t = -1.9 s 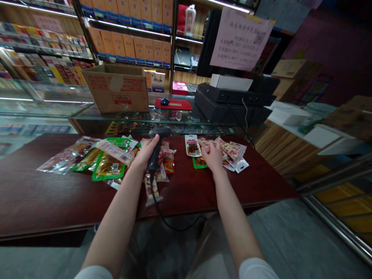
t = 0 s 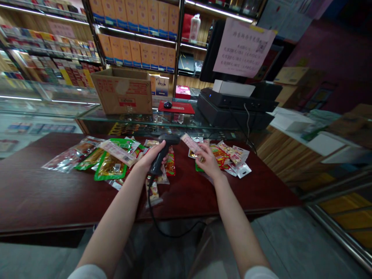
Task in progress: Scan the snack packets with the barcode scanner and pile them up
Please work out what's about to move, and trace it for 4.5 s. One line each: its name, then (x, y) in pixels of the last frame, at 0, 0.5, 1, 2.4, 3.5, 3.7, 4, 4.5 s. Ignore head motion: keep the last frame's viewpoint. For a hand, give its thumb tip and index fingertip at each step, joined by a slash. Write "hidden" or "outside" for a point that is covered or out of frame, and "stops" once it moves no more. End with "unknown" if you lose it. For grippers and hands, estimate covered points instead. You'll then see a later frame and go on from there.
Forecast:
black barcode scanner: (162, 152) (170, 157) (172, 158) (148, 150) (171, 160) (170, 158) (168, 156) (155, 152)
pink nougat bar: (191, 144) (193, 145) (191, 146) (211, 147) hidden hidden hidden hidden
red-orange snack packet: (170, 162) (170, 162) hidden (169, 163) (202, 152) (201, 152) (203, 152) (208, 155)
left hand: (167, 140)/(172, 152) (176, 148)/(179, 160) (180, 151)/(181, 158) (152, 136)/(153, 144) (179, 150)/(181, 158) (179, 149)/(182, 157) (175, 146)/(179, 156) (160, 139)/(162, 146)
right hand: (197, 158)/(195, 156) (197, 156)/(201, 146) (196, 157)/(200, 147) (170, 161)/(175, 152) (204, 148)/(207, 143) (205, 149)/(206, 142) (206, 148)/(209, 142) (215, 149)/(216, 144)

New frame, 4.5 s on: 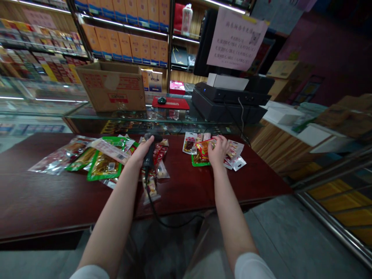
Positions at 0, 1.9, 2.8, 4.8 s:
black barcode scanner: (150, 150) (157, 151) (162, 151) (151, 148)
red-orange snack packet: (204, 150) (191, 168) stops
red and clear snack pouch: (159, 153) hidden (195, 135) (190, 139)
red-orange snack packet: hidden (170, 155) (170, 155) (182, 141)
left hand: (154, 136)/(157, 142) (163, 140)/(167, 146) (170, 142)/(167, 150) (154, 133)/(158, 141)

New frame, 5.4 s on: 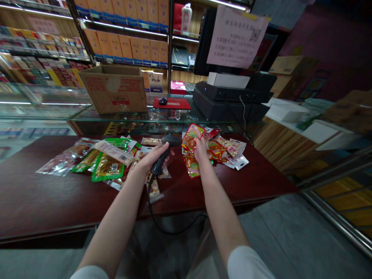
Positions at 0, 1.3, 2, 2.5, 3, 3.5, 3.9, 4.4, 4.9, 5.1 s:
black barcode scanner: (164, 152) (158, 148) (141, 160) (145, 156) (142, 160) (169, 167) (175, 167) (178, 171) (154, 166) (149, 164)
red-orange snack packet: (192, 138) hidden (215, 148) stops
pink nougat bar: (162, 164) (162, 164) (162, 164) (162, 163) (178, 151) (199, 150) (198, 151) (198, 152) (214, 138) (220, 141)
left hand: (171, 142)/(173, 153) (162, 138)/(169, 147) (149, 149)/(147, 156) (151, 142)/(150, 150) (148, 149)/(149, 157) (179, 159)/(178, 168) (181, 160)/(183, 169) (183, 164)/(185, 175) (164, 156)/(163, 164) (158, 152)/(157, 159)

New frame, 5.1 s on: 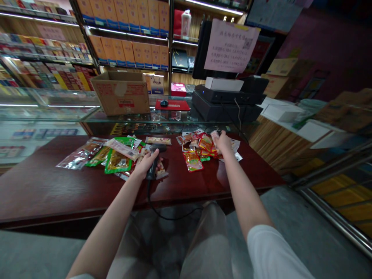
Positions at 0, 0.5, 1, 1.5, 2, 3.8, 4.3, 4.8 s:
black barcode scanner: (153, 159) (154, 154) (162, 151) (171, 149) (181, 155) (131, 142) (91, 147) hidden
pink nougat bar: (158, 140) (158, 140) (172, 136) (196, 144) (194, 142) (213, 137) stops
pink nougat bar: (161, 170) (161, 170) (161, 170) (161, 170) (161, 170) (161, 170) (161, 170) (132, 157)
right hand: (215, 136)/(221, 132) (171, 143)/(172, 136) (180, 142)/(181, 137) (209, 139)/(208, 146) (206, 139)/(203, 147) (212, 145)/(218, 140) (200, 146)/(202, 139) (148, 159)/(149, 151)

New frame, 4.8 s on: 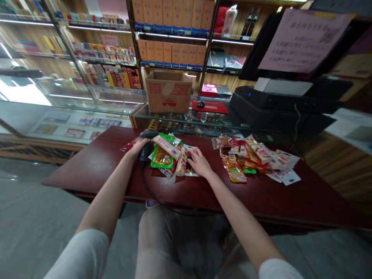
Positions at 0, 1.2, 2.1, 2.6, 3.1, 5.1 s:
black barcode scanner: hidden (209, 153) (231, 155) (231, 158) (230, 158) (226, 161)
pink nougat bar: (192, 157) (247, 155) (243, 160) (242, 160) (242, 159) hidden
white-edged dark snack packet: (191, 165) (191, 165) hidden hidden hidden (252, 150)
right hand: (187, 159)/(188, 151) (250, 148)/(244, 145) (244, 152)/(240, 147) (243, 152)/(239, 149) (243, 153)/(239, 149) (266, 148)/(268, 148)

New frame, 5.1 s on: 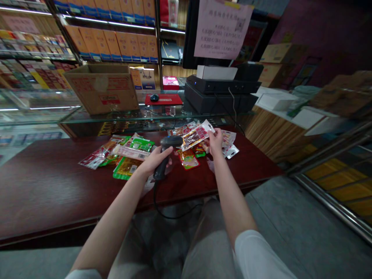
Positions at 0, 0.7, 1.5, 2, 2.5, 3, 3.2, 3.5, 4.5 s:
black barcode scanner: (166, 153) (171, 153) (135, 143) (137, 145) (139, 147) (159, 149) (159, 149) (160, 149) (125, 150)
white-edged dark snack packet: (196, 136) (199, 135) (181, 160) stops
pink nougat bar: (151, 163) (151, 163) (151, 163) (152, 165) (177, 142) (186, 144) (185, 146) (185, 147) hidden
long pale pink snack packet: (131, 153) (131, 153) hidden hidden hidden hidden hidden hidden (137, 168)
left hand: (175, 147)/(175, 153) (180, 146)/(177, 152) (140, 132)/(142, 141) (142, 134)/(145, 142) (148, 137)/(147, 145) (166, 141)/(168, 149) (165, 140)/(167, 149) (168, 140)/(167, 149) (130, 139)/(136, 146)
right hand: (208, 131)/(211, 130) (212, 133)/(217, 133) (173, 144)/(171, 141) (171, 157)/(168, 150) (195, 146)/(194, 146) (198, 148)/(195, 151) (196, 149)/(193, 152) (196, 150)/(192, 153) (157, 164)/(159, 158)

